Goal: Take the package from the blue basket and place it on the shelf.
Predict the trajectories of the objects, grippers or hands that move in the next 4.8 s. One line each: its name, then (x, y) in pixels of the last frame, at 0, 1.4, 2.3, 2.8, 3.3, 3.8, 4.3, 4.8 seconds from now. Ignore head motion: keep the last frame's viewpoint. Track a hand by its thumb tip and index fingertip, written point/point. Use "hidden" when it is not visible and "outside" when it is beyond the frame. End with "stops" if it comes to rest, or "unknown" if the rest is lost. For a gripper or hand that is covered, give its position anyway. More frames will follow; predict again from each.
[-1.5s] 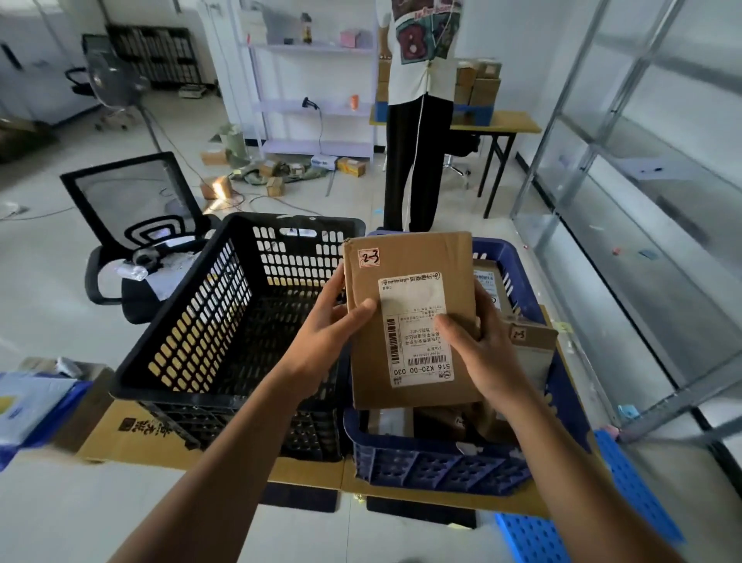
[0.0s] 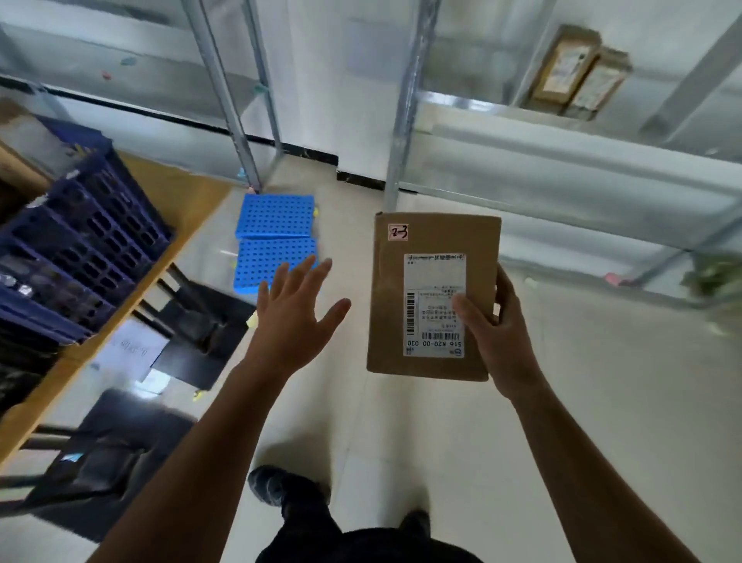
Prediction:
wide cardboard box labeled 2-3: (434, 296) outside outside outside outside outside outside outside
left hand: (344, 299)/(326, 258) outside outside outside outside outside/(732, 86) (724, 125)/(708, 109) (725, 155)/(700, 139)
right hand: (453, 297)/(482, 260) outside outside outside outside outside (740, 138)/outside outside/(733, 149)

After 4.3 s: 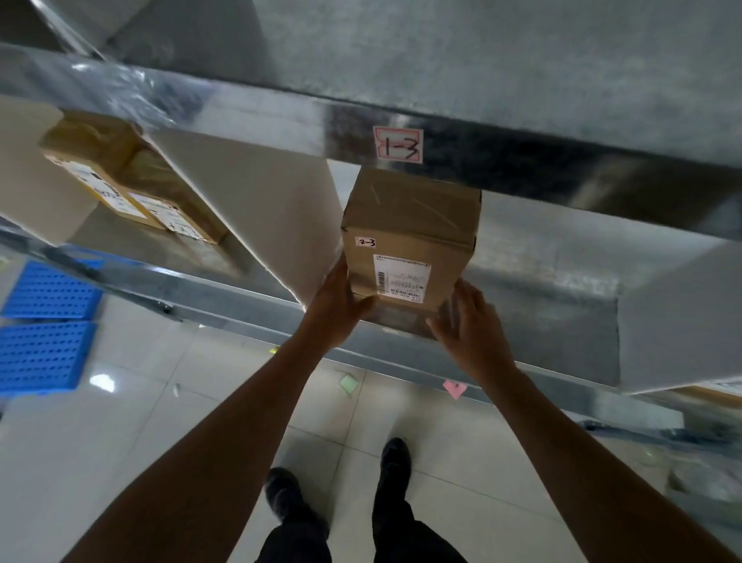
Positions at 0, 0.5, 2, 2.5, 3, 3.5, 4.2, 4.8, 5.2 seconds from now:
left hand: (381, 297)/(367, 258) (310, 398)/(290, 348) outside outside outside outside outside outside outside
right hand: (427, 317)/(451, 277) (354, 402)/(374, 358) outside outside outside outside outside outside outside

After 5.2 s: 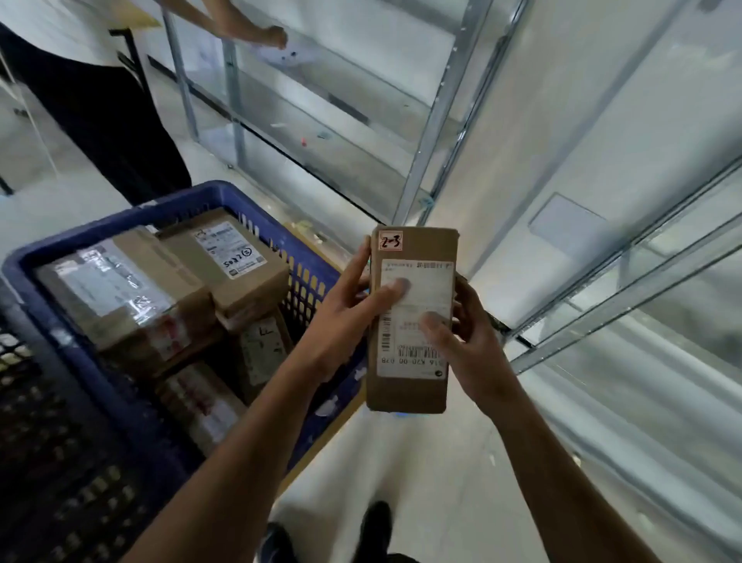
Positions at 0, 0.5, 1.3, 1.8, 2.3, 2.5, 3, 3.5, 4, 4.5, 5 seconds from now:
narrow cardboard box labeled 2-3: (412, 319) (635, 450) outside outside outside outside outside outside outside outside outside
left hand: (399, 284)/(378, 238) (661, 399)/(636, 352) outside outside outside outside outside outside outside outside outside
right hand: (422, 316)/(442, 269) (723, 478)/(722, 435) outside outside outside outside outside outside outside outside outside

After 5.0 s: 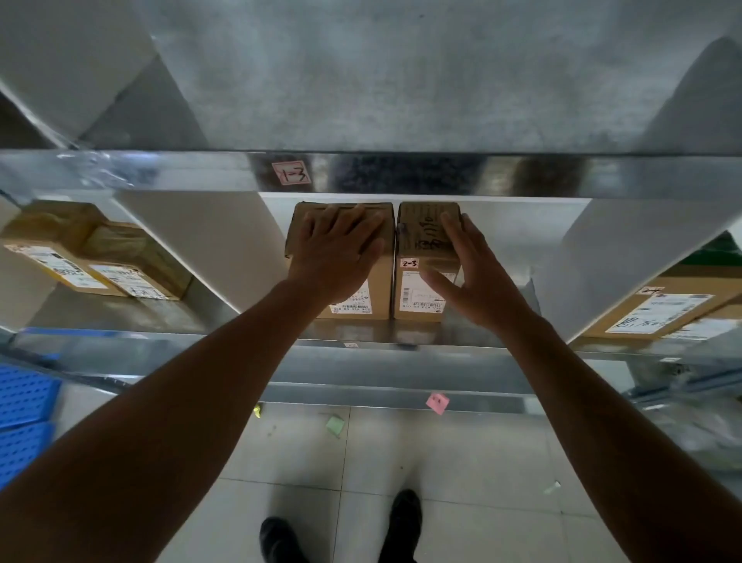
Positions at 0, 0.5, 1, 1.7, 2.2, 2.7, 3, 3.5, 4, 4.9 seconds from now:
narrow cardboard box labeled 2-3: (427, 261) (430, 278) stops
left hand: (373, 242)/(372, 222) (283, 374)/(279, 322) outside outside outside unknown
right hand: (421, 270)/(445, 213) (344, 358)/(361, 300) outside outside outside outside unknown

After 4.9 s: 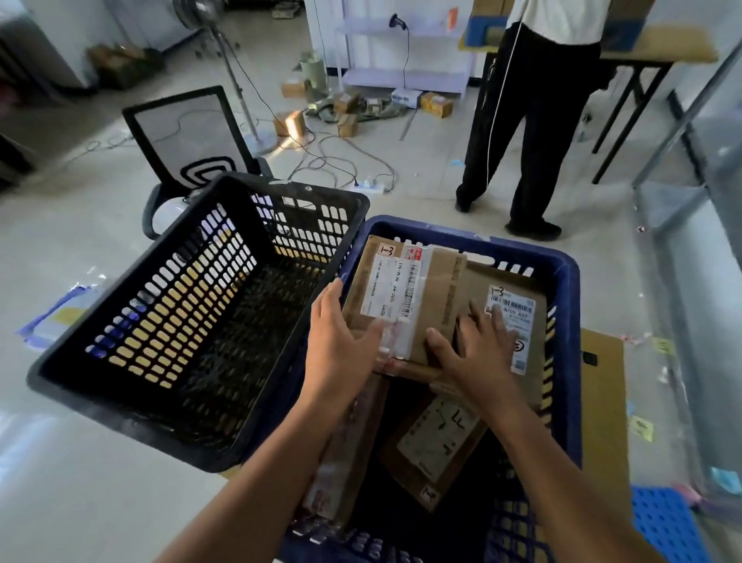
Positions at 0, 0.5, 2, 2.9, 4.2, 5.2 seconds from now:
taped cardboard box labeled 1-3: (406, 304) (419, 273) hidden hidden hidden hidden
left hand: (384, 320)/(337, 277) (361, 299)/(339, 226) unknown
right hand: (432, 329)/(455, 300) (437, 319)/(455, 278) unknown

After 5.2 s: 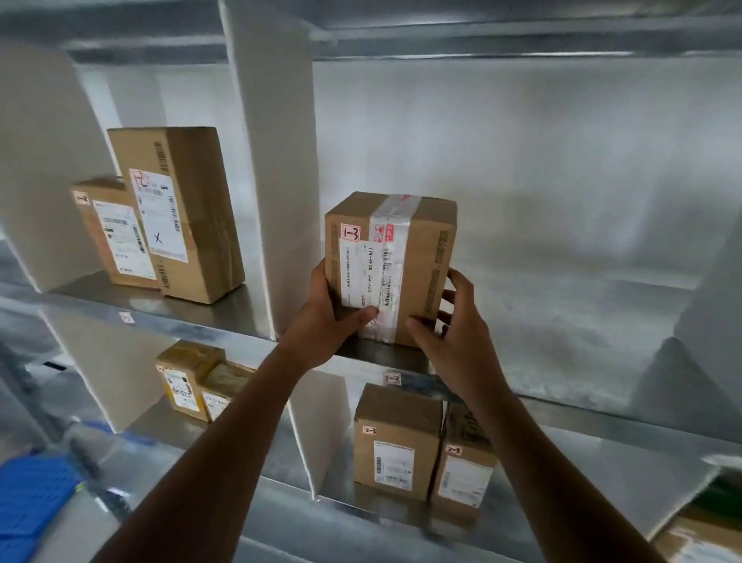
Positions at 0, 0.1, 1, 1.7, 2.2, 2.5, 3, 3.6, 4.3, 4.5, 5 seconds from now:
taped cardboard box labeled 1-3: (390, 268) (392, 270) (146, 431) hidden hidden hidden hidden hidden hidden hidden hidden
left hand: (368, 318)/(347, 266) (373, 316)/(346, 265) outside unknown
right hand: (406, 320)/(440, 271) (407, 320)/(442, 273) outside outside unknown

